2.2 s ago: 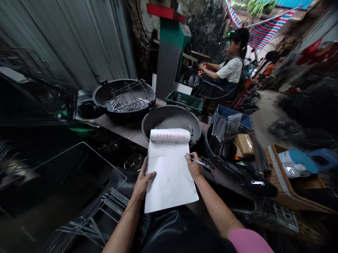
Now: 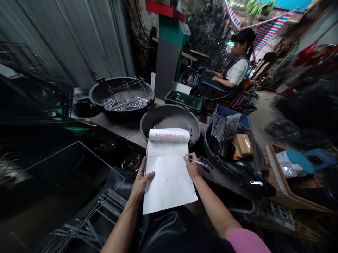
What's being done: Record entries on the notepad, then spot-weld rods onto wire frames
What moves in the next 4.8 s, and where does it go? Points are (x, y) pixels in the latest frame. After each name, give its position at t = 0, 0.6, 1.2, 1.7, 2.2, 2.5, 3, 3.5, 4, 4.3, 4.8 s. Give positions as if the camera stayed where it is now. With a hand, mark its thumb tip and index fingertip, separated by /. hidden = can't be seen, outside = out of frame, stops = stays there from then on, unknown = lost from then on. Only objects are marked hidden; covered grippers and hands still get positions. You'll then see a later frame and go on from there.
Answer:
ballpoint pen: (197, 162) (198, 162) (199, 163) (198, 162) (202, 163) (204, 159) (198, 134) (191, 126) (193, 130) (192, 148) (196, 173)
right hand: (187, 155)/(187, 158) (187, 155)/(187, 157) (188, 155)/(188, 157) (188, 155)/(188, 158) (190, 155)/(190, 158) (198, 151)/(197, 152) (193, 136)/(192, 139) (185, 127)/(188, 131) (189, 120)/(193, 126) (192, 159)/(193, 156) (200, 183)/(187, 176)

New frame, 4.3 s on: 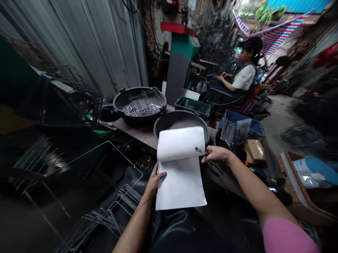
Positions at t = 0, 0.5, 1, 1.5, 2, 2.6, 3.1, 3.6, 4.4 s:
ballpoint pen: (202, 151) (206, 175) (206, 155) (199, 161) (201, 160) (201, 158) (207, 160) (195, 205) (212, 169)
left hand: (166, 171)/(161, 160) (166, 172)/(161, 158) (163, 173)/(163, 161) (163, 173)/(164, 164) (167, 174)/(163, 161) (167, 176)/(163, 162) (167, 176)/(162, 161) (166, 175)/(162, 161) (160, 166)/(166, 164)
right hand: (202, 161)/(203, 159) (210, 185)/(197, 177) (204, 160)/(202, 157) (195, 167)/(194, 167) (195, 168)/(193, 167) (195, 166)/(192, 165) (201, 165)/(202, 162) (202, 205)/(194, 195) (210, 172)/(208, 174)

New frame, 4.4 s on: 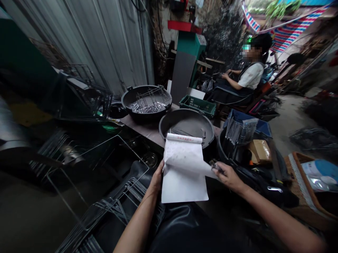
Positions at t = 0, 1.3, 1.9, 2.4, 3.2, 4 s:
white paper notepad: (184, 169) (184, 169) (185, 170) (188, 176) (190, 202) (191, 197)
ballpoint pen: (216, 167) (209, 169) (200, 128) (200, 140) (200, 162) (203, 157)
left hand: (165, 162)/(171, 160) (160, 160)/(169, 156) (173, 169)/(168, 158) (173, 171)/(172, 163) (172, 179)/(167, 179) (173, 176)/(172, 160)
right hand: (214, 170)/(212, 171) (209, 174)/(205, 174) (198, 133)/(198, 135) (198, 159)/(197, 161) (195, 170)/(198, 173) (203, 164)/(201, 164)

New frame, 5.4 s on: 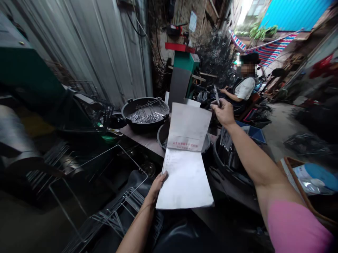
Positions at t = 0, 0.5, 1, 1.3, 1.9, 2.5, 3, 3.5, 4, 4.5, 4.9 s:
white paper notepad: (185, 167) (182, 182) (181, 180) stops
ballpoint pen: (217, 96) (208, 119) (203, 133) (201, 149) (202, 190) (201, 200) stops
left hand: (168, 171)/(169, 171) (166, 174)/(167, 172) (166, 173)/(167, 171) (167, 173)/(167, 170) (168, 176)/(169, 170) stops

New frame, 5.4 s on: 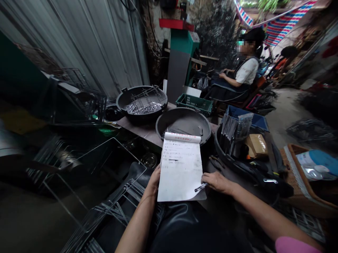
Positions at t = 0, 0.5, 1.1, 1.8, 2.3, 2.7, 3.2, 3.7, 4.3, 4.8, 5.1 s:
ballpoint pen: (201, 187) (200, 188) (200, 187) (199, 185) (199, 185) (199, 186) (199, 186) (199, 185) (231, 127) (201, 196) (202, 195)
right hand: (206, 183)/(202, 184) (207, 184)/(202, 185) (207, 185)/(201, 185) (206, 184)/(202, 183) (207, 185)/(203, 184) (207, 186)/(203, 185) (208, 186)/(203, 186) (208, 185)/(204, 185) (220, 129)/(220, 128) (208, 200)/(198, 188) (208, 193)/(204, 195)

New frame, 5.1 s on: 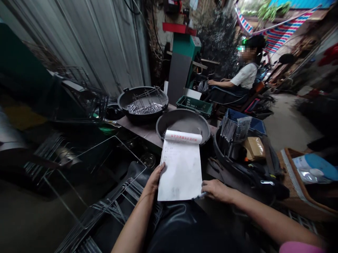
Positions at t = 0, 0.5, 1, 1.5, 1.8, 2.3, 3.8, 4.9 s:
ballpoint pen: (200, 196) (235, 127) (193, 197) (195, 198) (198, 182) (222, 138) (218, 143) (207, 137)
right hand: (206, 193)/(203, 196) (221, 132)/(222, 132) (198, 205)/(192, 191) (202, 196)/(198, 196) (204, 184)/(203, 185) (216, 141)/(216, 138) (211, 150)/(212, 151) (200, 141)/(199, 141)

